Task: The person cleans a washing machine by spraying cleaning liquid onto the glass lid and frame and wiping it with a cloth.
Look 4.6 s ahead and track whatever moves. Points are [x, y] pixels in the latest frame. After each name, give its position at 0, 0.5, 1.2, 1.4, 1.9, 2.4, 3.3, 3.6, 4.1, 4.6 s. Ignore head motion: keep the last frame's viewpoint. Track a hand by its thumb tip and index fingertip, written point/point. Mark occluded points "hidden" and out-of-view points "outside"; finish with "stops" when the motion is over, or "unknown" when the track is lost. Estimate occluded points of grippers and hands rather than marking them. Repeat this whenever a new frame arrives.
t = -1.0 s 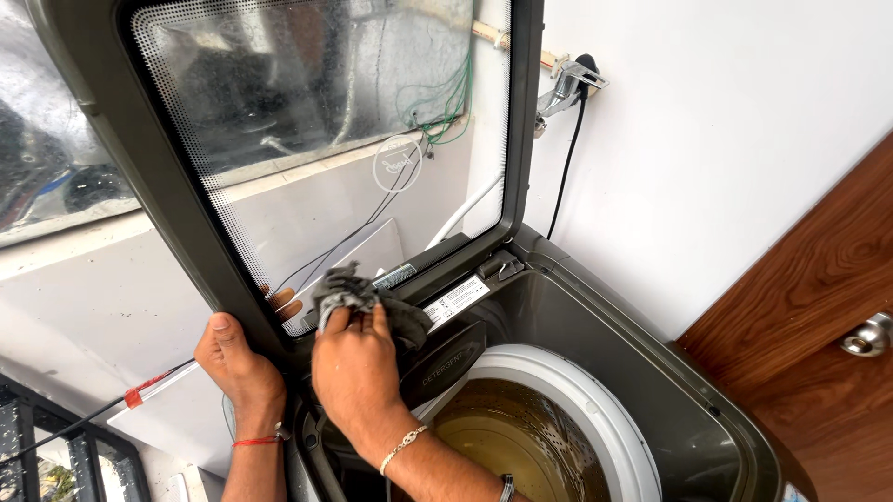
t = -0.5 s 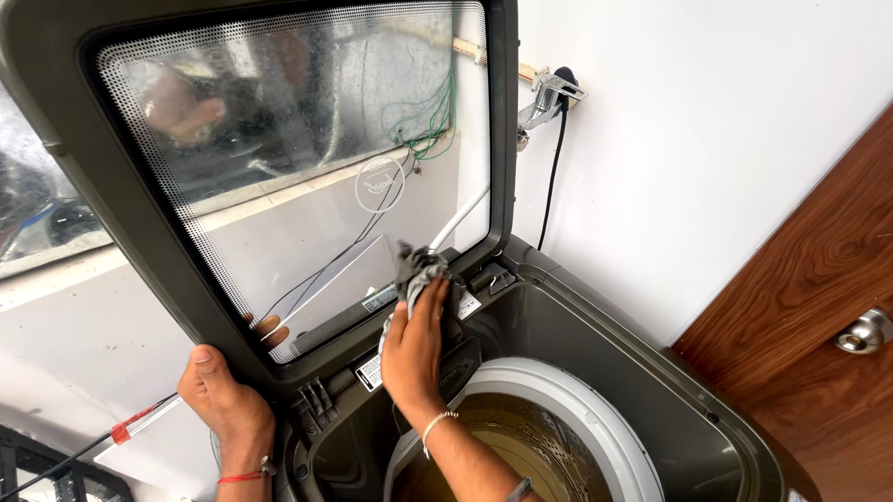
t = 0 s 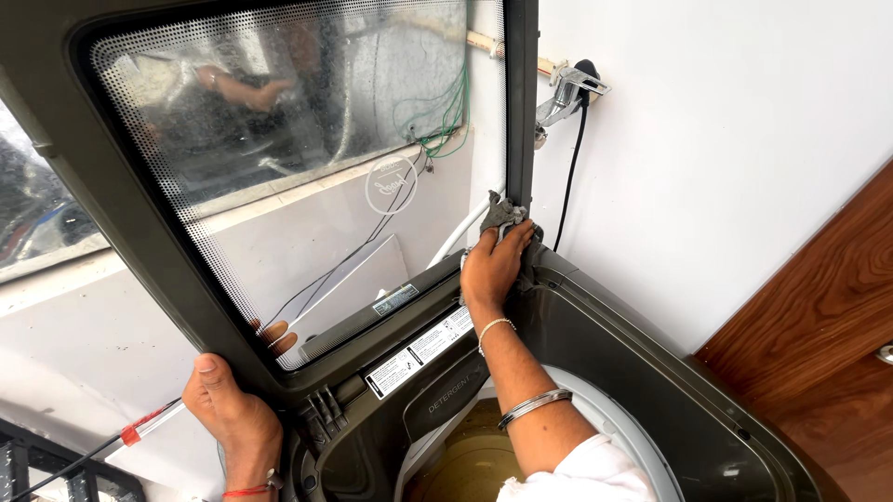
grey patterned cleaning cloth: [505, 223] [516, 136] [430, 303] [359, 355] [287, 391] [412, 388] [626, 382] [720, 472] [687, 500] [590, 462]
dark-framed glass washing machine lid: [318, 167] [319, 159] [351, 166] [367, 152] [345, 170] [346, 181] [364, 191] [339, 177] [469, 231] [686, 436]
left hand: [199, 359]/[248, 336] [200, 361]/[257, 334] [215, 359]/[269, 337] [228, 348]/[266, 361] [210, 363]/[262, 349] [204, 363]/[262, 337] [19, 23]/[35, 37] outside [231, 92]/[185, 88] outside
right hand: [491, 228]/[529, 218] [475, 157]/[506, 102] [382, 320]/[424, 287] [304, 377]/[340, 330] [276, 417]/[276, 390] [404, 421]/[395, 382] [617, 390]/[611, 372] [739, 426]/[718, 414] [748, 483]/[717, 464] [664, 439]/[633, 425]

